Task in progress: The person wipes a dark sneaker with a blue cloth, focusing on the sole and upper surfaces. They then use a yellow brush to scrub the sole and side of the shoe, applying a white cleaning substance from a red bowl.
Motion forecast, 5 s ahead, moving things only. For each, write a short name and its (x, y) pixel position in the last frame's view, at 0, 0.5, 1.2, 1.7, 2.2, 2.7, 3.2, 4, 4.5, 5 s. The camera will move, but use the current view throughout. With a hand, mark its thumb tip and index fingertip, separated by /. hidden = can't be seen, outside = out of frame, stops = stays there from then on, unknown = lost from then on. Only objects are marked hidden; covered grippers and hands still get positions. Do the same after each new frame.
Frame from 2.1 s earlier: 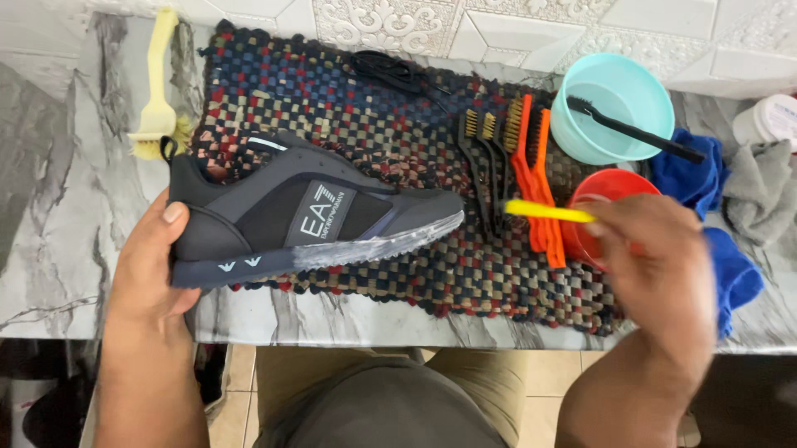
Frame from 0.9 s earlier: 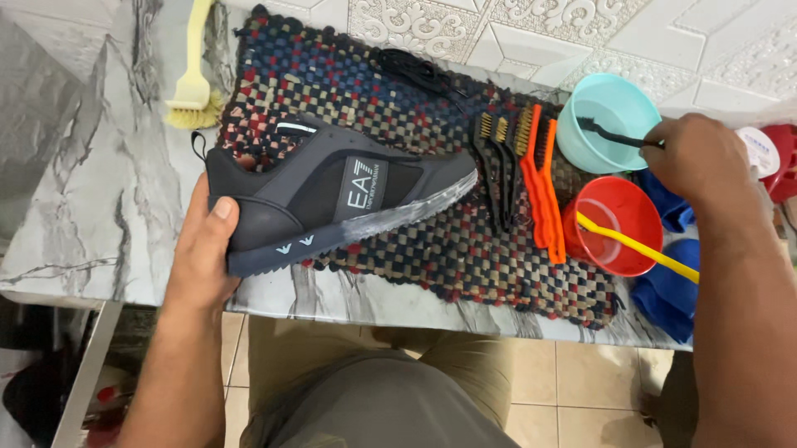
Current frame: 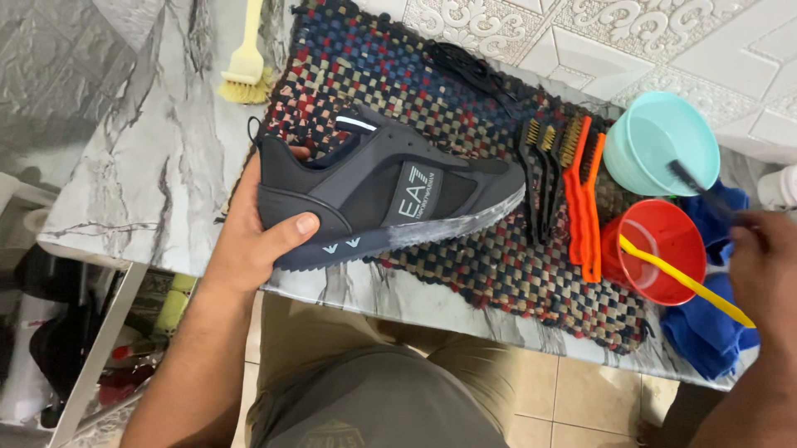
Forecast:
dark EA7 sneaker: (380, 199) (405, 210) (413, 219) (418, 223) (422, 223) (423, 220) (420, 220) (418, 219) (410, 214) (406, 218)
black brush with black bristles: (715, 203) (506, 288) (496, 281) (515, 274) (515, 258) (497, 280) (519, 270) (557, 256) (507, 269) (541, 259)
left hand: (313, 223)/(304, 161) (359, 256)/(323, 183) (381, 275)/(333, 202) (389, 283)/(342, 201) (391, 282)/(345, 198) (390, 280)/(344, 196) (390, 280)/(342, 198) (387, 275)/(341, 195) (375, 271)/(335, 191) (368, 275)/(332, 193)
right hand: (744, 237)/(737, 226) (527, 319)/(539, 297) (526, 311)/(525, 303) (550, 287)/(543, 276) (554, 272)/(539, 267) (539, 283)/(528, 282) (565, 286)/(553, 273) (573, 280)/(569, 274) (548, 289)/(538, 281) (568, 284)/(563, 269)

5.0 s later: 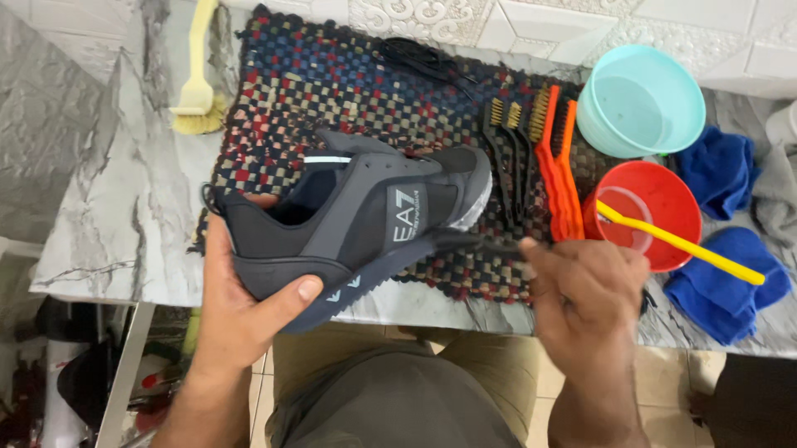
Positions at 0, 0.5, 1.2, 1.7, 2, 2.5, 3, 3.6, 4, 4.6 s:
dark EA7 sneaker: (351, 227) (342, 212) (334, 204) (332, 202) (332, 201) (334, 200) (332, 196) (335, 200) (347, 213) (353, 217)
black brush with black bristles: (498, 249) (501, 225) (517, 217) (502, 220) (521, 211) (621, 181) (679, 130) (686, 133) (439, 267) (471, 262)
left hand: (315, 288)/(275, 213) (284, 262)/(259, 190) (270, 245)/(241, 170) (263, 240)/(239, 170) (263, 244)/(238, 171) (259, 238)/(252, 172) (261, 236)/(246, 160) (273, 245)/(264, 180) (307, 273)/(266, 205) (316, 275)/(273, 206)
right hand: (532, 270)/(523, 256) (526, 239)/(528, 252) (536, 234)/(530, 224) (535, 235)/(528, 226) (544, 236)/(540, 227) (651, 209)/(645, 191) (725, 163)/(693, 147) (729, 169)/(719, 151) (475, 286)/(471, 270) (508, 274)/(514, 281)

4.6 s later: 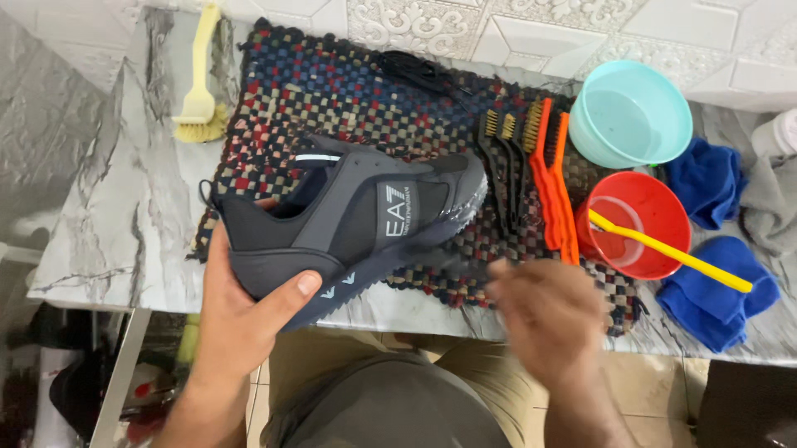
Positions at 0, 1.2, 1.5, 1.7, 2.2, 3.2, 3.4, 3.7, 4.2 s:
dark EA7 sneaker: (351, 224) (333, 208) (332, 210) (324, 206) (312, 205) (315, 194) stops
black brush with black bristles: (467, 268) (512, 221) (501, 224) (462, 245) (509, 221) (532, 216) (495, 218) (494, 225) (504, 226)
left hand: (314, 281)/(272, 213) (272, 254)/(247, 191) (267, 252)/(246, 185) (252, 247)/(246, 183) (237, 234)/(247, 179) (235, 220)/(250, 172) (232, 214)/(247, 176) (234, 214)/(245, 174) (236, 219)/(244, 176)
right hand: (503, 279)/(509, 287) (528, 237)/(522, 233) (523, 237)/(515, 232) (498, 245)/(500, 252) (530, 235)/(526, 230) (538, 256)/(543, 238) (499, 268)/(502, 237) (499, 279)/(507, 247) (500, 275)/(505, 246)

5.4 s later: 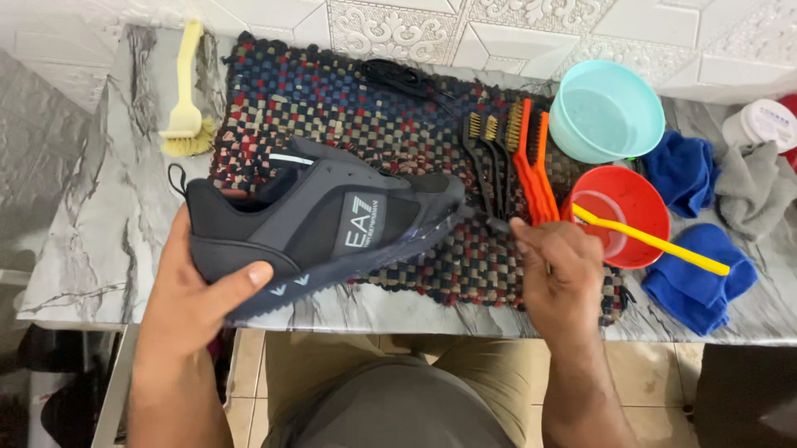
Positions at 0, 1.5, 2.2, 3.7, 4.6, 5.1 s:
dark EA7 sneaker: (319, 229) (304, 218) (301, 210) (327, 229) stops
black brush with black bristles: (502, 225) (655, 123) (679, 114) (456, 239) (453, 250) (423, 248)
left hand: (266, 274)/(238, 203) (232, 254)/(232, 197) (234, 248)/(223, 194) (286, 282)/(245, 225) (283, 279)/(243, 225) (278, 275)/(240, 220)
right hand: (502, 247)/(511, 258) (692, 154)/(660, 143) (717, 143)/(694, 121) (482, 254)/(474, 257) (495, 251)/(495, 260) (478, 249)/(459, 248)

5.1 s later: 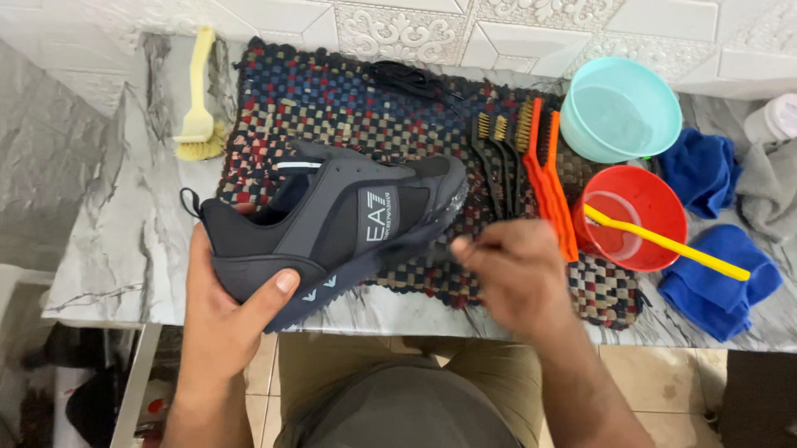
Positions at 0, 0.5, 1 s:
dark EA7 sneaker: (334, 230) (317, 214) (314, 211)
black brush with black bristles: (432, 253) (492, 205) (498, 204)
left hand: (290, 278)/(253, 224) (260, 247)/(235, 186) (245, 238)/(241, 185)
right hand: (488, 254)/(469, 253) (530, 222)/(507, 217) (541, 206)/(512, 203)

